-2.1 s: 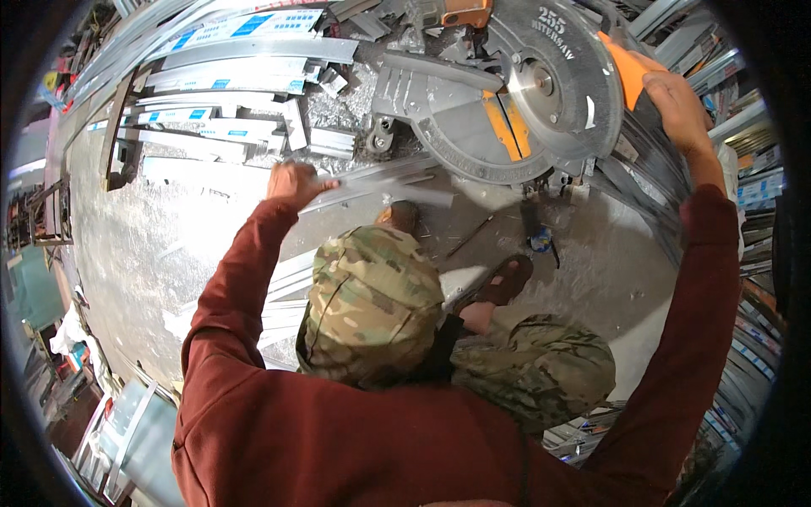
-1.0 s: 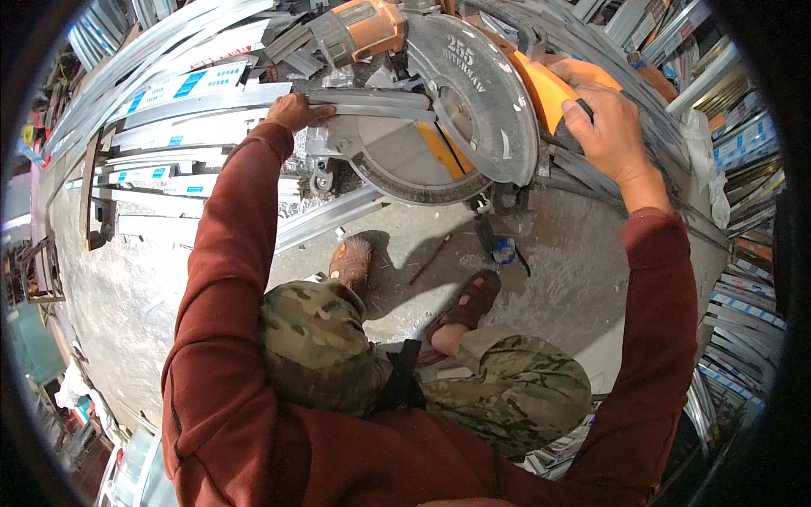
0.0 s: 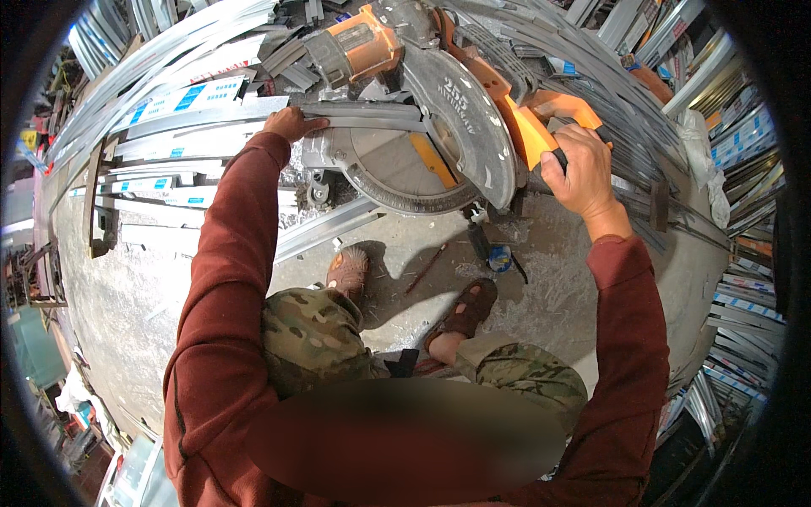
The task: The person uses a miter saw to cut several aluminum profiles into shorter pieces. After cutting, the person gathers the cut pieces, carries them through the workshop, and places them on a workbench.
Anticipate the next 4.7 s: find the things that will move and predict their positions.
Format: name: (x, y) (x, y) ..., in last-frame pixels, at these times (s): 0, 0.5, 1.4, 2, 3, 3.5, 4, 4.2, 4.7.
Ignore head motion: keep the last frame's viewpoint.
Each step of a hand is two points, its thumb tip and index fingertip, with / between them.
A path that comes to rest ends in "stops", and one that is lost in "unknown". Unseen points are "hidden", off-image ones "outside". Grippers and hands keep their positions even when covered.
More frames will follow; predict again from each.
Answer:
orange and gray miter saw: (456, 119) (455, 120) (455, 123) (443, 95) (444, 101) (453, 109) (453, 116) stops
long silver aluminum profile: (284, 119) (283, 120) (284, 120) (274, 132) (278, 126) stops
left hand: (328, 125)/(307, 124) (329, 124)/(305, 127) (328, 124)/(305, 129) (314, 135)/(304, 130) (322, 122)/(306, 128) stops
right hand: (543, 154)/(560, 153) (542, 158)/(558, 154) (539, 165)/(554, 159) (541, 39)/(545, 42) (550, 75)/(545, 59) (547, 126)/(561, 125) (544, 145)/(562, 143) (544, 151)/(561, 148) (542, 156)/(558, 152)

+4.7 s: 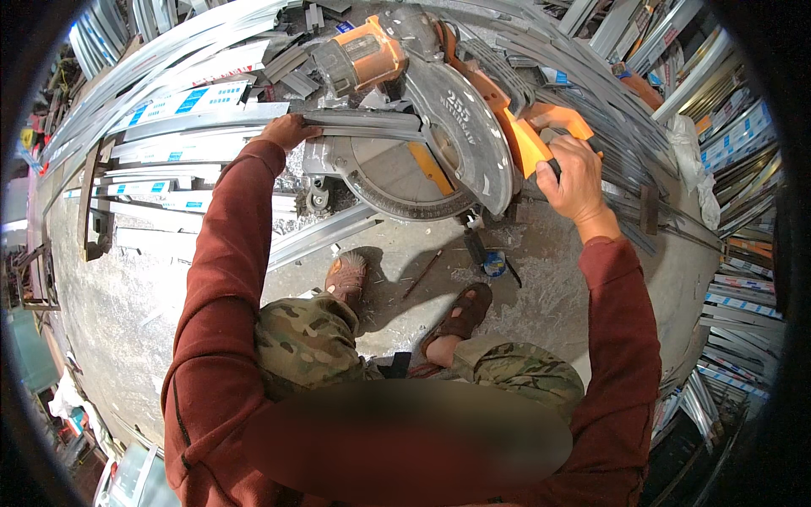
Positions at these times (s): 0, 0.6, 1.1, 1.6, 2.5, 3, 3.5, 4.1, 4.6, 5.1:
orange and gray miter saw: (452, 128) (454, 121) (473, 116) (478, 115) (447, 116) (452, 119) (454, 124) (453, 128) stops
long silver aluminum profile: (280, 129) (251, 165) (247, 332) (255, 323) hidden hidden hidden hidden hidden hidden
long silver aluminum profile: hidden hidden (245, 279) (266, 273) (275, 125) (280, 127) stops
left hand: (318, 130)/(303, 130) (294, 164)/(278, 165) (266, 313)/(260, 308) (281, 273)/(277, 265) (325, 131)/(296, 134) stops
right hand: (538, 164)/(553, 160) (562, 108)/(564, 92) (592, 86)/(603, 98) (597, 86)/(599, 86) (553, 94)/(551, 84) (548, 114)/(554, 108) (544, 141)/(560, 141) (542, 163)/(554, 156) (540, 165)/(555, 161) (537, 170)/(552, 164)

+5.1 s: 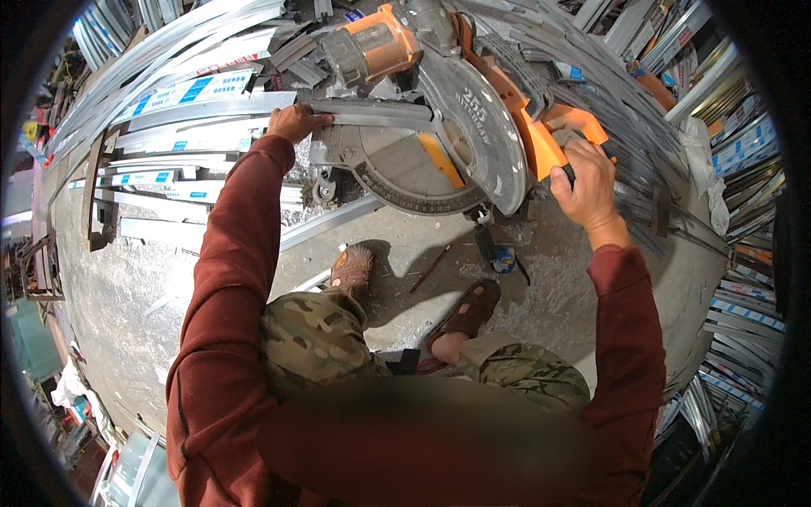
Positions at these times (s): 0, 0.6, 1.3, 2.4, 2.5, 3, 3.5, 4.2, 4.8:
orange and gray miter saw: (466, 124) (461, 99) (457, 94) (468, 112) (469, 114) (468, 118) (467, 121) (469, 118) (470, 108)
long silver aluminum profile: (289, 117) (286, 131) (289, 142) (288, 117) (290, 117) (287, 117) (287, 117) (289, 119) (253, 300)
left hand: (333, 119)/(310, 121) (322, 136)/(313, 129) (325, 133)/(303, 148) (330, 120)/(309, 121) (329, 120)/(308, 121) (328, 119)/(311, 121) (329, 120)/(309, 122) (329, 121)/(313, 123) (278, 286)/(268, 284)
right hand: (553, 169)/(568, 163) (563, 54)/(559, 49) (558, 27)/(578, 38) (561, 136)/(574, 133) (560, 139)/(575, 138) (557, 154)/(573, 152) (556, 160)/(571, 157) (559, 150)/(574, 146) (587, 80)/(588, 82)

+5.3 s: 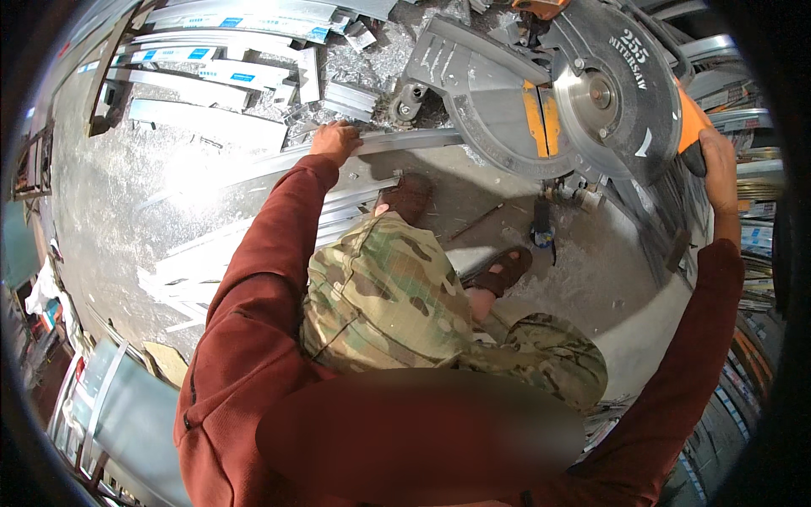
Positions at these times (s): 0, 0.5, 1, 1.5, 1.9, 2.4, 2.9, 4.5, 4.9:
orange and gray miter saw: (592, 93) (588, 90) (594, 90) (601, 96) (603, 103) (598, 108) (596, 111) (598, 85) (602, 90)
long silver aluminum profile: (317, 151) (302, 164) (341, 65) (387, 22) (384, 21) (384, 20) (384, 20) (372, 31) (383, 24)
left hand: (359, 142)/(354, 137) (322, 166)/(314, 154) (387, 74)/(362, 75) (441, 40)/(401, 39) (435, 38)/(400, 38) (430, 39)/(397, 43) (428, 37)/(396, 39) (418, 45)/(399, 36) (435, 42)/(404, 35)
right hand: (704, 134)/(701, 129) (697, 125)/(692, 126) (694, 124)/(686, 107) (690, 134)/(689, 122) (670, 157)/(673, 155) (651, 177)/(658, 178) (647, 179)/(655, 181) (696, 103)/(689, 98) (695, 116)/(686, 104)

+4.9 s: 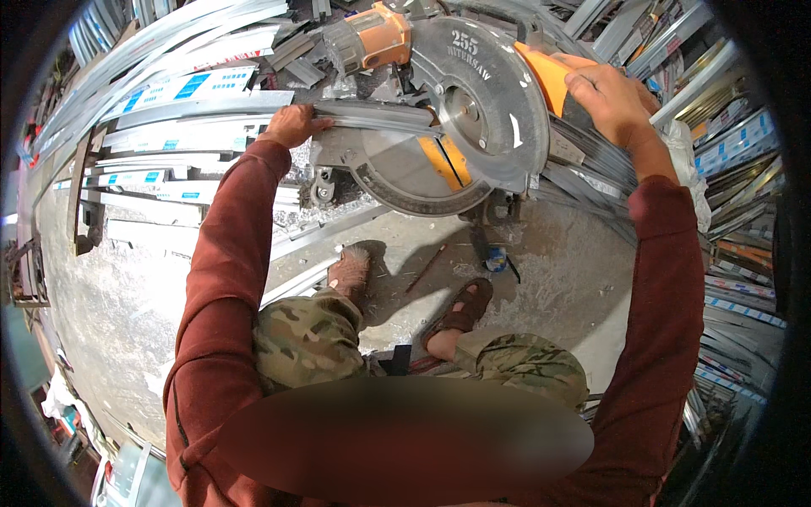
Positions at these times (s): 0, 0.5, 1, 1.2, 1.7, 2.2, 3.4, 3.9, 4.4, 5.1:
orange and gray miter saw: (468, 108) (475, 117) (472, 125) (473, 125) (471, 128) (472, 127) (501, 107) (492, 111) (473, 114) (473, 113)
long silver aluminum profile: (286, 120) (288, 117) (289, 117) (289, 116) (289, 116) (289, 117) (253, 309) hidden hidden hidden
long silver aluminum profile: hidden hidden hidden hidden hidden hidden (245, 262) (247, 254) (259, 191) (274, 177)
left hand: (333, 121)/(308, 123) (332, 119)/(312, 121) (328, 120)/(309, 122) (326, 119)/(308, 121) (328, 120)/(307, 120) (333, 122)/(307, 120) (257, 255)/(253, 252) (264, 241)/(259, 238) (284, 172)/(275, 172) (313, 168)/(290, 178)
right hand: (568, 77)/(562, 71) (561, 131)/(567, 128) (555, 153)/(566, 148) (553, 158)/(566, 152) (551, 165)/(566, 163) (554, 164)/(566, 160) (627, 95)/(620, 82) (612, 90)/(611, 83) (586, 89)/(587, 96) (579, 89)/(565, 74)

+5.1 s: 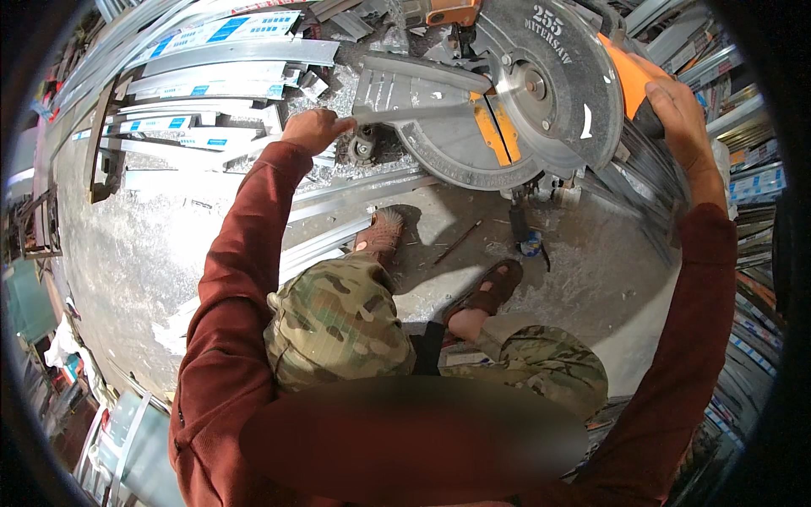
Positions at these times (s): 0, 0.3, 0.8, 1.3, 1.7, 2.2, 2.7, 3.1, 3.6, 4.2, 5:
orange and gray miter saw: (536, 86) (532, 86) (530, 88) (534, 91) (541, 94) (538, 97) (536, 101) (534, 103) (533, 106) (532, 76) (539, 82)
long silver aluminum profile: (309, 128) (228, 168) (315, 74) (328, 67) (329, 66) (327, 66) (327, 65) (325, 65) (329, 65) (320, 71) (329, 67)
left hand: (352, 123)/(325, 131) (250, 150)/(240, 165) (363, 78)/(336, 81) (373, 71)/(348, 81) (372, 74)/(349, 80) (368, 73)/(347, 79) (368, 74)/(347, 79) (366, 75)/(348, 77) (375, 75)/(349, 80) (360, 77)/(346, 77) (377, 73)/(355, 79)
right hand: (649, 84)/(634, 67) (647, 87)/(640, 85) (645, 89)/(643, 85) (639, 102)/(635, 86) (631, 124)/(633, 120) (618, 151)/(628, 146) (611, 158)/(623, 157) (610, 160)/(623, 160) (607, 166)/(620, 163) (636, 54)/(628, 51) (635, 102)/(633, 94)

